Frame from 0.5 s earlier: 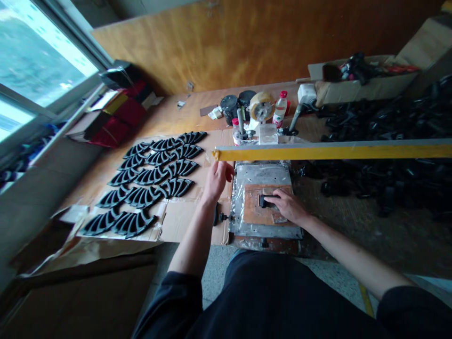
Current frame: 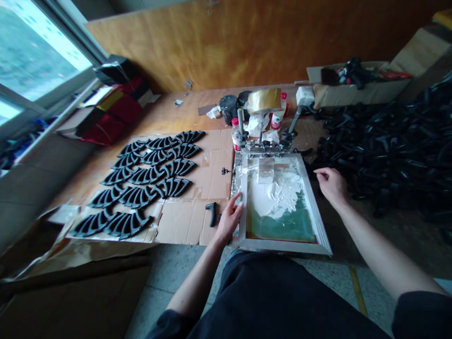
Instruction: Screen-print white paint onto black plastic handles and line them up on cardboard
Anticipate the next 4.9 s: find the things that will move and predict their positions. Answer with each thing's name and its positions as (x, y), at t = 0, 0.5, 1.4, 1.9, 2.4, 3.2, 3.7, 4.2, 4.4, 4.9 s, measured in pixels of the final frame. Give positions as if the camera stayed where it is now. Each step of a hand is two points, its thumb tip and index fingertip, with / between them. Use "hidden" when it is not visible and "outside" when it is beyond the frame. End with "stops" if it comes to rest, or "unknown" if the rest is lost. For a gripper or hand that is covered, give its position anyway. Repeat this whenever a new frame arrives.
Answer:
hinged screen-printing frame: (277, 201) (276, 199) (292, 177) (298, 157) (298, 157) (279, 201) (276, 199) (277, 198) (281, 199) (305, 155)
paint-covered squeegee block: (266, 170) (269, 209) (272, 140) (272, 140) (272, 140) (272, 140) (273, 211) (271, 192) (268, 167) (268, 167)
black plastic handle: hidden hidden hidden (253, 205) (205, 213) (206, 216) stops
black plastic handle: hidden hidden hidden hidden (329, 184) hidden hidden hidden hidden (269, 199)
left hand: (242, 204)/(241, 195) (244, 206)/(241, 198) (225, 167)/(239, 168) (260, 205)/(267, 212) (212, 216)/(208, 224) (242, 200)/(242, 193) (244, 203)/(241, 196) (245, 203)/(241, 195) (238, 193)/(241, 189) (248, 180)/(256, 182)
right hand: (313, 173)/(309, 170) (277, 207)/(270, 211) (323, 150)/(317, 152) (264, 210)/(265, 213) (329, 191)/(325, 184) (312, 170)/(308, 164) (277, 209)/(272, 212) (269, 201)/(262, 195) (278, 162)/(276, 146) (274, 201)/(276, 201)

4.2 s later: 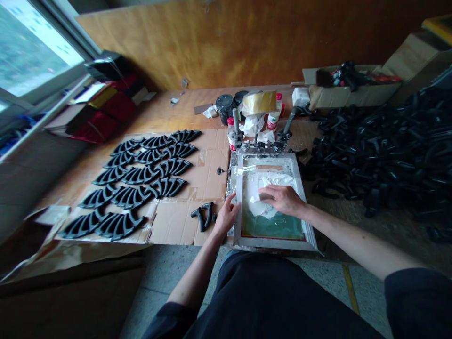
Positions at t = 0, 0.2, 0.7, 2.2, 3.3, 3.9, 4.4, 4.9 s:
hinged screen-printing frame: (271, 199) (275, 199) (298, 156) (278, 198) (271, 199) (293, 160) (292, 154) (292, 154)
paint-covered squeegee block: (266, 192) (262, 168) (262, 168) (262, 168) (262, 186) (262, 138) stops
black plastic handle: hidden hidden (262, 200) (197, 220) stops
black plastic handle: hidden hidden hidden hidden hidden (262, 198) (187, 218) (187, 221)
black plastic handle: hidden hidden hidden hidden hidden hidden (322, 184) (274, 195)
left hand: (240, 203)/(236, 195) (232, 194)/(236, 190) (243, 180)/(251, 183) (231, 192)/(239, 192) (240, 203)/(236, 195) (228, 162)/(241, 164) (199, 215)/(205, 220) unknown
right hand: (263, 201)/(256, 196) (273, 162)/(271, 147) (269, 201)/(271, 201) (299, 184)/(297, 181) (262, 196)/(255, 187) (273, 198)/(277, 198) (321, 187)/(316, 184) (285, 198)/(277, 190)

